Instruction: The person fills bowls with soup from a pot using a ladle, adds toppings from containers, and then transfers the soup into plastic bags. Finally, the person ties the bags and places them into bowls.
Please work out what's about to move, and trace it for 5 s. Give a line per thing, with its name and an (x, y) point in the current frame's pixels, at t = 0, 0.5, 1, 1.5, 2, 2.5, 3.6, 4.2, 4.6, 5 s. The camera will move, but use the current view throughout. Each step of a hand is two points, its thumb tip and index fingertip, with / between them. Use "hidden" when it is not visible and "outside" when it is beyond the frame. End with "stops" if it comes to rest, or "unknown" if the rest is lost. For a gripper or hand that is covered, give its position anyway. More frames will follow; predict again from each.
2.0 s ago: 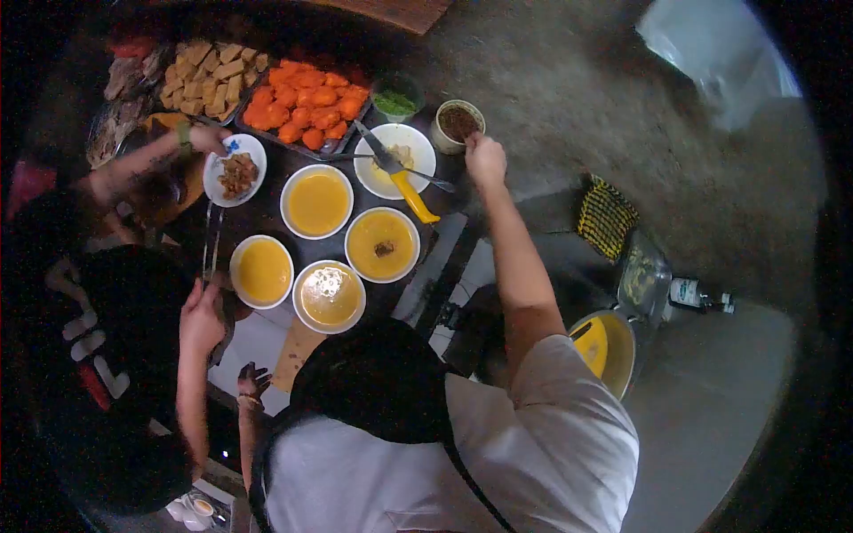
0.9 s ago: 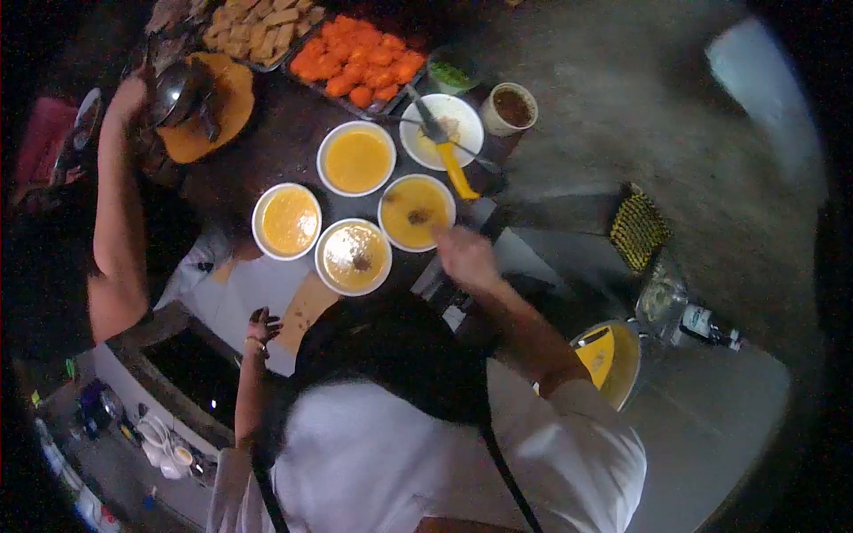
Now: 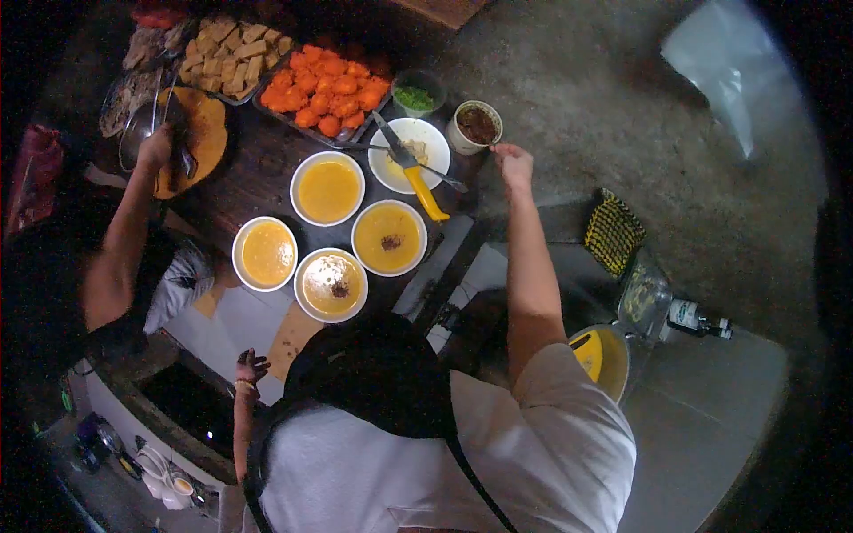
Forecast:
small metal spoon: (486, 141) (317, 217) (403, 169) (477, 134) (484, 140) (359, 178) (420, 114) (418, 96) (429, 108) (334, 173)
left hand: (256, 353)/(251, 341) (264, 353)/(262, 349) (202, 270)/(193, 262) (175, 233)/(176, 221) (211, 277)/(207, 265) (254, 360)/(257, 360) (253, 359)/(255, 360) (260, 372)/(258, 369) (252, 341)/(250, 338) (256, 338)/(257, 337)
right hand: (498, 145)/(494, 143) (354, 230)/(352, 226) (424, 126)/(425, 125) (483, 140)/(486, 141) (498, 145)/(492, 146) (388, 194)/(387, 191) (434, 131)/(432, 128) (429, 98)/(433, 102) (446, 103)/(444, 104) (370, 173)/(366, 172)

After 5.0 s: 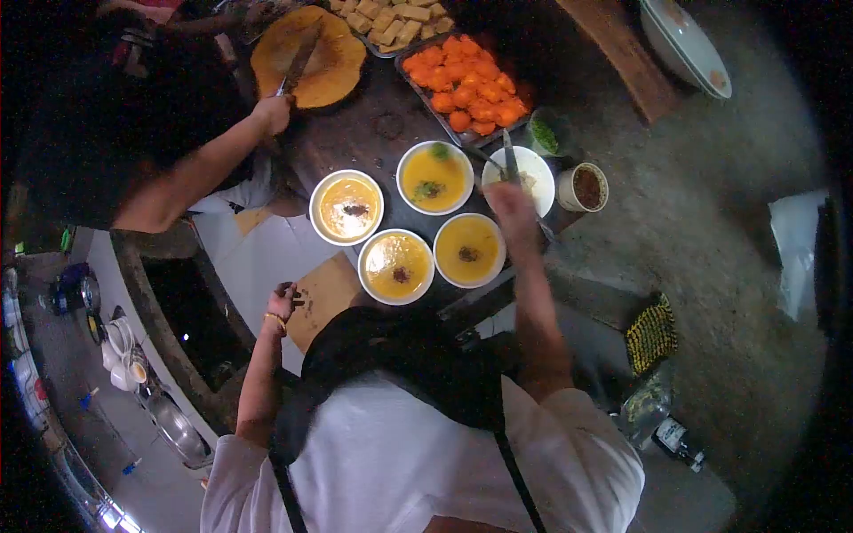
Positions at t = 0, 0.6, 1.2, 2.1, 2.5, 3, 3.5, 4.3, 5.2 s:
small metal spoon: (461, 171) (408, 226) (462, 269) (564, 151) (554, 149) (546, 224) (561, 150) hidden hidden
left hand: (294, 280)/(294, 279) (285, 306)/(284, 307) (291, 290)/(293, 292) (287, 301)/(288, 302) (287, 308)/(287, 308) (296, 295)/(296, 293) (427, 224)/(428, 186) (352, 219)/(372, 209) (364, 176)/(363, 157)
right hand: (494, 188)/(490, 185) (440, 235)/(440, 231) (492, 284)/(493, 279) (578, 168)/(578, 167) (566, 151)/(563, 154) (567, 245)/(564, 237) (573, 162)/(574, 165) (468, 227)/(458, 223) (347, 418)/(351, 413)

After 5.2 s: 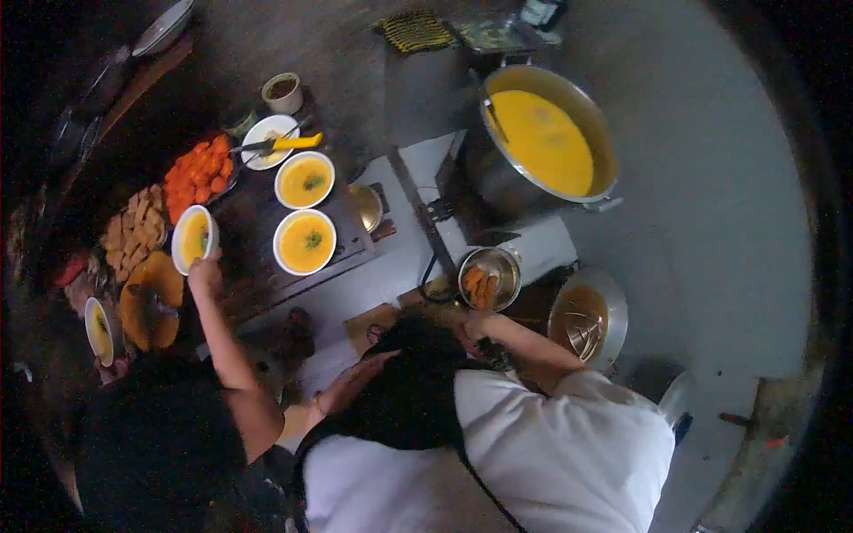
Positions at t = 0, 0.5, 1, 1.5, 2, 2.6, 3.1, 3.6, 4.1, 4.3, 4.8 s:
clear plastic bag: hidden hidden hidden hidden hidden hidden hidden hidden outside outside (274, 106)
left hand: (221, 254)/(211, 255) (454, 329)/(458, 331) (328, 341)/(329, 331) (317, 358)/(317, 360) (316, 369)/(317, 367) (320, 271)/(302, 271) (244, 256)/(236, 267) (240, 241)/(220, 247) (301, 213)/(298, 214) (275, 235)/(274, 234) (266, 122)/(252, 113)
right hand: (468, 330)/(466, 326) (532, 345)/(532, 344) (483, 436)/(479, 440) (492, 364)/(494, 357) (492, 322)/(488, 328) (485, 273)/(479, 278) (476, 271)/(472, 275) outside outside outside (293, 160)/(294, 157)

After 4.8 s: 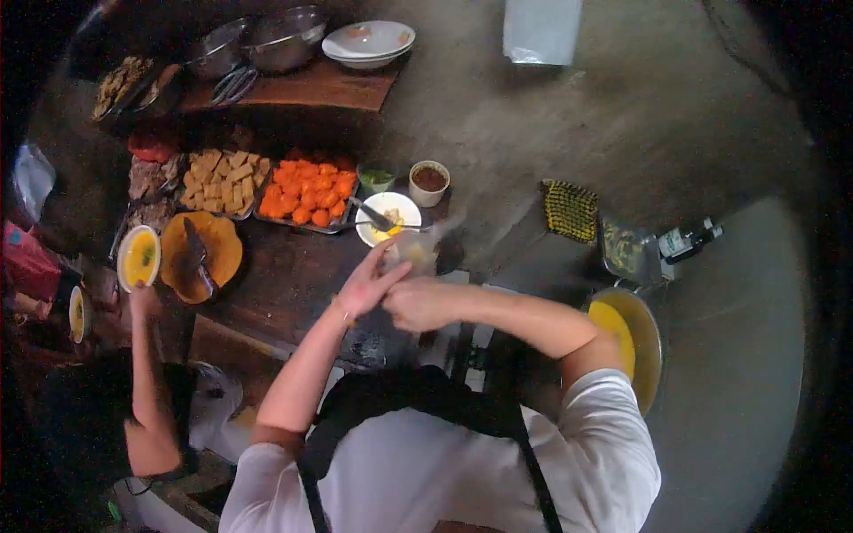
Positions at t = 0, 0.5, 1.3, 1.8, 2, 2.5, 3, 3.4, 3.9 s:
clear plastic bag: (421, 248) (317, 354) (332, 294) (328, 291) (333, 290) (380, 287) (381, 254) (351, 186) (362, 198)
white bowl with orange floral print: (368, 40) (368, 40) (368, 40) (368, 40) (368, 40) (368, 40) (368, 40) (365, 39) (375, 11)
left hand: (405, 266)/(398, 236) (333, 331)/(331, 324) (304, 275)/(312, 277) (294, 243)/(303, 259) (309, 242)/(318, 258) (357, 258)/(363, 272) (329, 244)/(329, 240) (309, 210)/(306, 172) (327, 210)/(328, 167)
right hand: (406, 317)/(407, 311) (324, 347)/(330, 341) (363, 255)/(353, 242) (364, 241)/(357, 246) (357, 268)/(351, 268) (364, 270)/(368, 265) (423, 233)/(432, 229) (402, 34)/(427, 32) outside

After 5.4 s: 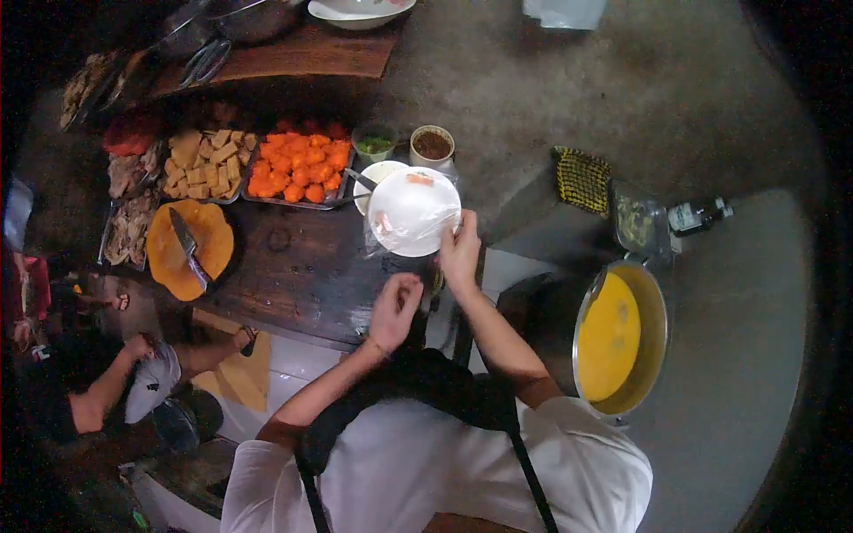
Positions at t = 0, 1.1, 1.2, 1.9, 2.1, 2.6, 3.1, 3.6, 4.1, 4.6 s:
clear plastic bag: (407, 229) (434, 198) (453, 212) (499, 257) (532, 253) (570, 228) (558, 243) (564, 261) (555, 242) (585, 262)
white bowl with orange floral print: (414, 211) (438, 205) (454, 219) (474, 252) (509, 246) (554, 222) (539, 236) (552, 257) (551, 238) (588, 262)
long-handled metal ladle: (596, 289) (596, 289) (596, 289) (596, 291) (650, 310) (659, 413) (646, 326) (643, 407) (658, 405) (659, 387)
left hand: (415, 289)/(414, 277) (409, 190)/(417, 181) (423, 197)/(435, 195) (505, 233)/(501, 228) (542, 232)/(535, 227) (581, 207)/(573, 202) (570, 219)/(561, 212) (572, 244)/(565, 239) (561, 206)/(556, 223) (592, 240)/(586, 251)
right hand: (447, 222)/(454, 217) (414, 207)/(426, 191) (457, 186)/(475, 172) (613, 270)/(614, 275) (688, 296)/(678, 300) (701, 417)/(688, 425) (697, 321)/(691, 325) (698, 421)/(691, 422) (712, 433)/(696, 443) (703, 427)/(684, 434)

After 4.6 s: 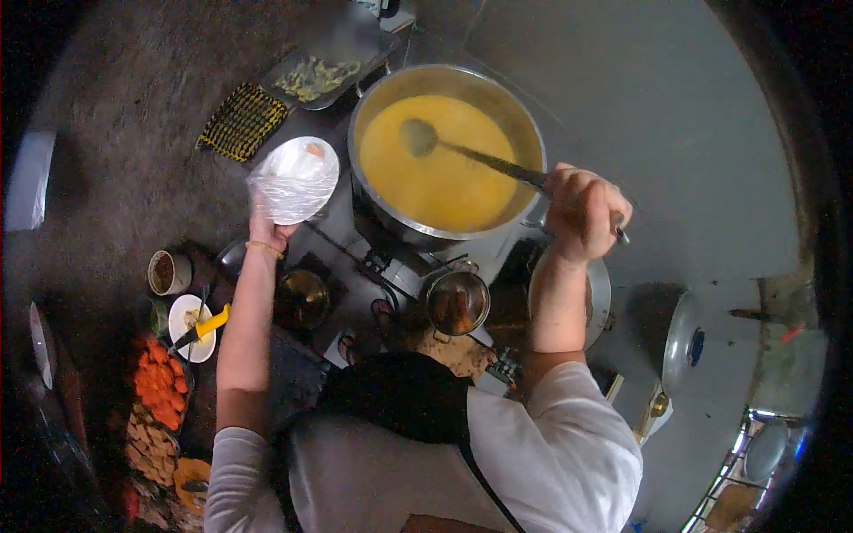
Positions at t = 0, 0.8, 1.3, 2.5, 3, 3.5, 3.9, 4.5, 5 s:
clear plastic bag: (292, 187) (382, 144) (380, 130) (398, 140) (358, 141) (398, 142) (396, 135) (252, 291) (186, 407)
white bowl with orange floral print: (297, 180) (385, 142) (385, 125) (403, 135) (362, 136) (402, 137) (398, 129) (251, 284) (184, 403)
long-handled metal ladle: (504, 167) (578, 160) (565, 159) (596, 165) (555, 175) (579, 162) (584, 142) (375, 161) (221, 202)
left hand: (263, 176)/(285, 176) (353, 119)/(364, 135) (346, 112)/(367, 120) (373, 116)/(385, 129) (329, 115)/(342, 129) (373, 119)/(382, 139) (362, 115)/(385, 117) (216, 294)/(226, 281) (165, 417)/(170, 402)
right hand: (598, 184)/(584, 214) (766, 261)/(739, 281) (728, 294)/(698, 280) (760, 331)/(730, 323) (681, 180)/(662, 203) (763, 272)/(736, 290) (761, 257)/(738, 271) (350, 143)/(373, 148) (138, 311)/(135, 297)

